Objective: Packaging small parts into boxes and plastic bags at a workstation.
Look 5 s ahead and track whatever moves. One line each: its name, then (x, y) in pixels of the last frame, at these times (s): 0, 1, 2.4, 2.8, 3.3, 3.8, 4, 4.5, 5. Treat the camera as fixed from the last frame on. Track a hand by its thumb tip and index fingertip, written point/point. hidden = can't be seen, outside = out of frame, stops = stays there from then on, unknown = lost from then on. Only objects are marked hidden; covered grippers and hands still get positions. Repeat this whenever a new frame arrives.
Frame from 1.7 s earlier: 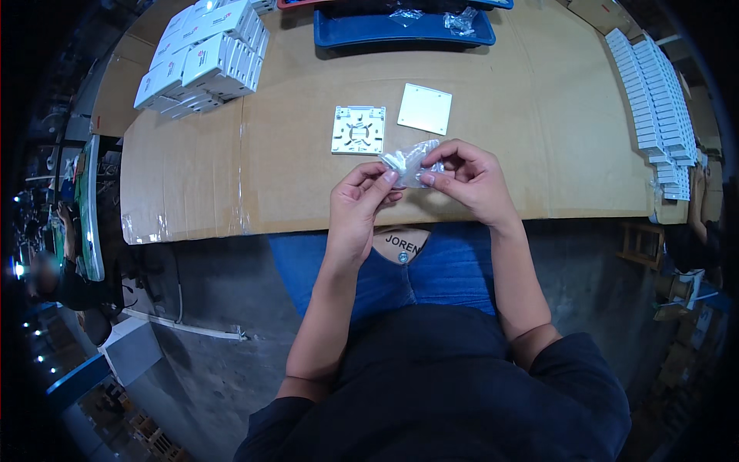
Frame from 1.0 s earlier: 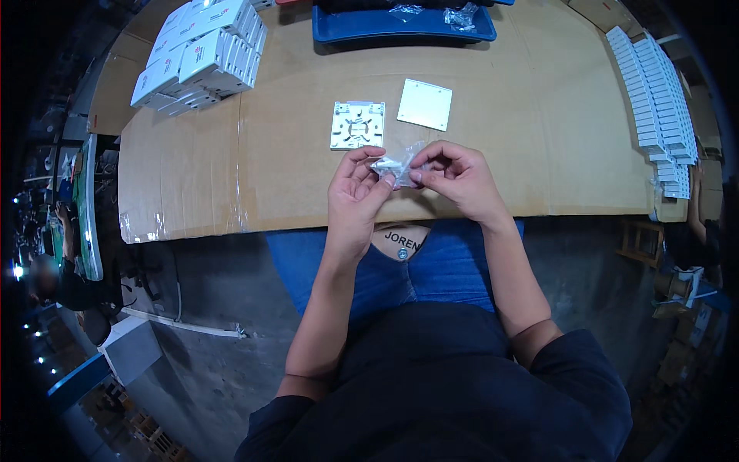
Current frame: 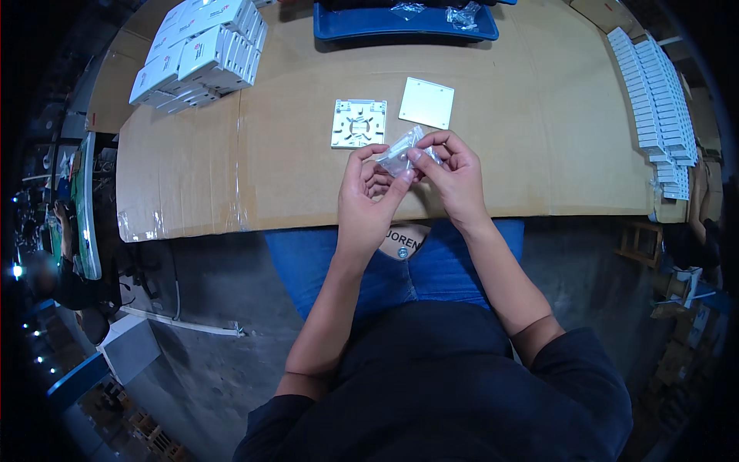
small clear plastic bag of parts: (402, 155) (373, 156) (392, 165) (391, 170) (396, 165) (394, 173) (396, 171) (389, 172) (389, 171)
left hand: (401, 171)/(389, 152) (353, 163)/(340, 159) (377, 173)/(374, 156) (369, 170)/(367, 160) (376, 168)/(372, 157) (374, 168)/(375, 161) (371, 168)/(372, 161) (379, 173)/(382, 161) (370, 174)/(379, 162)
right hand: (415, 151)/(418, 145) (397, 171)/(394, 160) (399, 166)/(406, 135) (396, 169)/(396, 151) (401, 162)/(400, 158) (399, 169)/(397, 171) (403, 167)/(399, 170) (400, 166)/(391, 169) (410, 165)/(395, 163)

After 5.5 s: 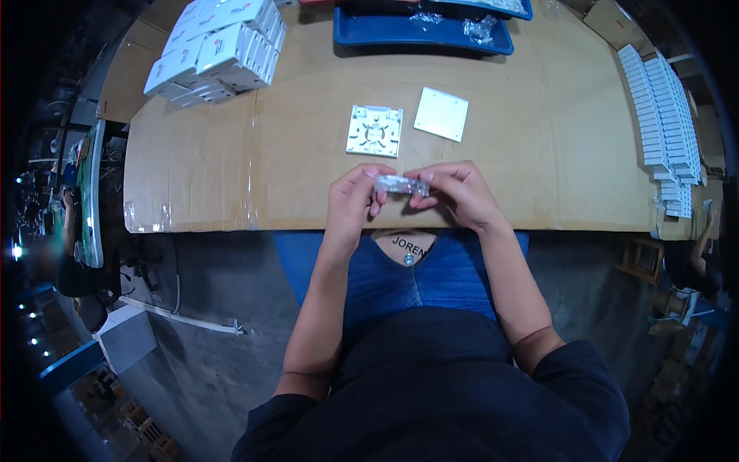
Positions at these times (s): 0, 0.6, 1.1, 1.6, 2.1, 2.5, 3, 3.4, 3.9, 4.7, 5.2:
small clear plastic bag of parts: (401, 185) (379, 128) (373, 133) (375, 134) (372, 136) (374, 140) (382, 139) (387, 133) (392, 146) stops
white square plastic box base: (374, 131) (374, 131) (374, 131) (376, 131) (373, 133) (375, 137) (382, 136) (389, 133) (392, 143) stops
left hand: (378, 173)/(388, 166) (363, 135)/(362, 125) (353, 136)/(357, 128) (362, 152)/(361, 132) (364, 153)/(361, 137) (369, 164)/(363, 140) (375, 163)/(372, 143) (381, 161)/(380, 140) (386, 172)/(379, 149) (386, 176)/(379, 153) (391, 177)/(368, 126)
right hand: (423, 178)/(406, 178) (404, 128)/(398, 118) (403, 136)/(394, 134) (396, 148)/(393, 141) (393, 141)/(396, 138) (395, 138)/(398, 132) (397, 138)/(387, 130) (401, 124)/(393, 121) (413, 143)/(413, 141) outside outside

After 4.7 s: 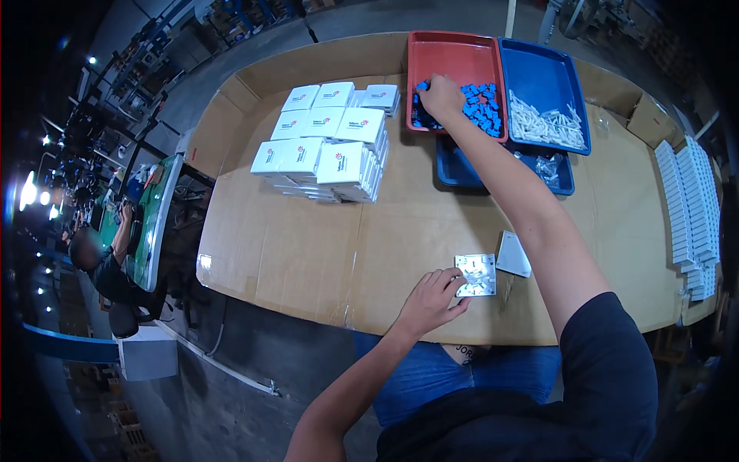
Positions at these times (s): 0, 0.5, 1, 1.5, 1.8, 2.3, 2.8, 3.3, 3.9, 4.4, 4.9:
small clear plastic bag of parts: (476, 277) (475, 280) (470, 288) (469, 289) (476, 289) (473, 289) (472, 290) (463, 294) (463, 291) (466, 284) (466, 285)
white square plastic box base: (475, 275) (476, 277) (471, 286) (471, 286) (472, 285) (470, 285) (473, 287) (466, 290) (466, 289) (468, 283) (467, 283)
white square box lid with logo: (515, 254) (515, 254) (515, 254) (515, 254) (515, 254) (515, 254) (515, 254) (515, 254) (515, 254) (512, 252) (514, 271)
small blue plastic adapter: (423, 88) (501, 118) (514, 266) (489, 274) (493, 296) (486, 295) (507, 252) (461, 278) (459, 275) (469, 265) (477, 268)
left hand: (465, 300)/(464, 282) (470, 302)/(460, 261) (463, 308)/(450, 265) (465, 308)/(452, 268) (465, 309)/(468, 284) (467, 309)/(467, 286) (468, 309)/(455, 266) stops
right hand: (419, 90)/(431, 87) (497, 129)/(511, 129) (518, 268)/(517, 255) (491, 284)/(496, 263) (493, 306)/(496, 288) (488, 305)/(493, 287) (505, 265)/(507, 246) (466, 285)/(465, 271) (463, 285)/(462, 271) (501, 265)/(500, 246) (523, 285)/(523, 262)

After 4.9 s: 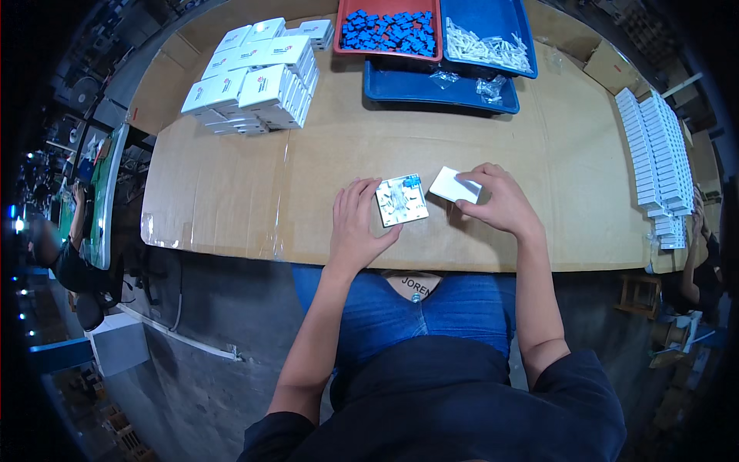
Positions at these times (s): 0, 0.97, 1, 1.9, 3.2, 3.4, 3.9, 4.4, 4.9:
small clear plastic bag of parts: (400, 201) (386, 219) (388, 221) (435, 239) stops
white square plastic box base: (401, 200) (386, 222) (388, 225) (434, 241) stops
white square box lid with logo: (455, 187) (458, 163) (470, 168) (480, 178) (439, 218) (439, 227) (437, 220) stops
small blue plastic adapter: (411, 182) (409, 235) (412, 236) (455, 260) stops
left hand: (397, 225)/(380, 182) (352, 207)/(389, 187) (354, 208)/(392, 188) (407, 227)/(428, 201) (408, 215)/(445, 211) stops
right hand: (466, 201)/(465, 178) (457, 188)/(469, 147) (467, 185)/(475, 142) (514, 170)/(470, 148) (445, 227)/(429, 204) (440, 237)/(426, 213) (439, 221)/(424, 215) (436, 219)/(424, 216) (437, 221)/(422, 210)

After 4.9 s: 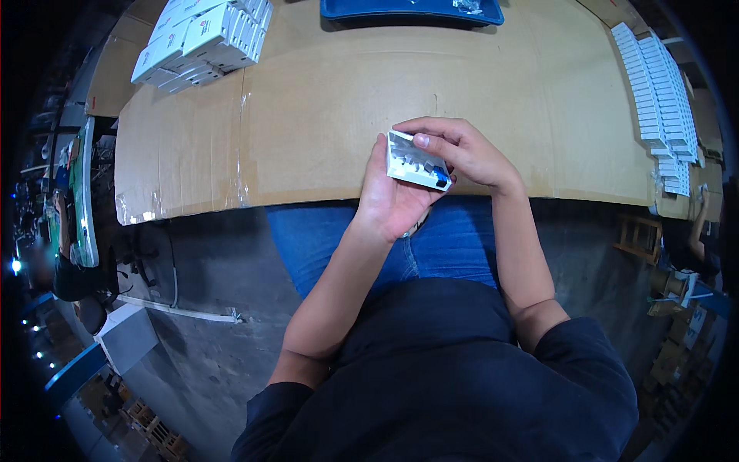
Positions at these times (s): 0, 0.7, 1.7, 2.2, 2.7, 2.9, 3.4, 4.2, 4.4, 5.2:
white square plastic box base: (416, 165) (417, 163) (433, 176) (434, 177) (415, 142) (416, 157) (411, 150) (409, 162) (409, 164) (415, 171)
white square box lid with logo: (409, 137) (409, 136) (438, 181) (436, 189) (411, 155) (418, 165) (412, 167) (411, 175) (411, 177) (416, 184)
small blue plastic adapter: (441, 178) (440, 176) hidden hidden hidden hidden (385, 155) (381, 172) (381, 175) (421, 169)
left hand: (382, 134)/(426, 129) (387, 134)/(425, 130) (441, 166)/(440, 126) (437, 205)/(439, 158) (378, 144)/(358, 110) (394, 156)/(380, 122) (407, 165)/(394, 127) (411, 185)/(407, 149) (412, 189)/(407, 152) (413, 191)/(405, 162)
right hand: (415, 138)/(397, 129) (411, 139)/(397, 137) (468, 188)/(452, 116) (462, 186)/(449, 158) (429, 171)/(433, 138) (428, 158)/(430, 130) (431, 170)/(428, 140) (428, 186)/(428, 151) (429, 186)/(428, 155) (420, 192)/(415, 157)

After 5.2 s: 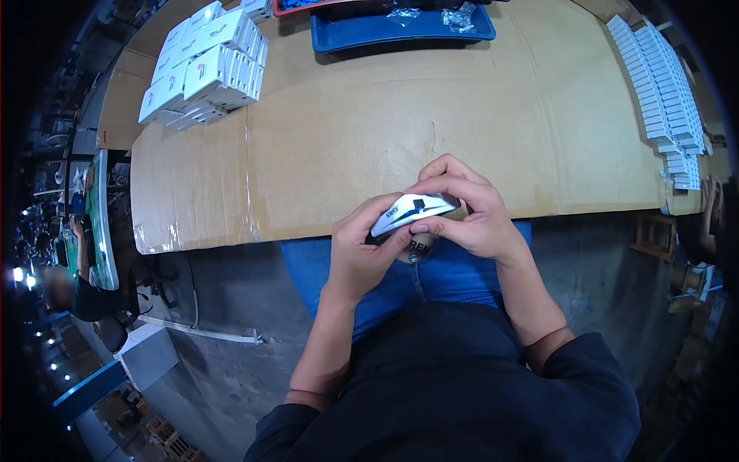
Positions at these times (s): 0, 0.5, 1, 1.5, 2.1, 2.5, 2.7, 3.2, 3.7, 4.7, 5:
white square plastic box base: (413, 207) (410, 198) (407, 198) (423, 207) (489, 180) (633, 179) (652, 178) (666, 160) (655, 147) hidden hidden
white square box lid with logo: (415, 219) (411, 210) (409, 208) (411, 204) (483, 177) (633, 173) (652, 173) (666, 155) (653, 142) hidden hidden
small blue plastic adapter: (419, 204) (431, 191) (426, 193) hidden hidden hidden hidden hidden hidden hidden hidden
left hand: (413, 225)/(404, 197) (408, 217)/(402, 194) (405, 219)/(399, 199) (393, 201)/(429, 207) (459, 221)/(453, 185) (473, 184)/(473, 169) (483, 179)/(485, 167) (478, 178)/(481, 167) (483, 181)/(486, 170) (280, 145)/(276, 136) (285, 144)/(274, 133)
right hand: (419, 228)/(412, 195) (420, 218)/(417, 186) (426, 216)/(420, 190) (438, 189)/(427, 153) (469, 217)/(508, 142) (615, 176)/(643, 178) (643, 168)/(662, 180) (658, 151)/(677, 168) (655, 149)/(661, 158) (464, 44)/(459, 32) outside

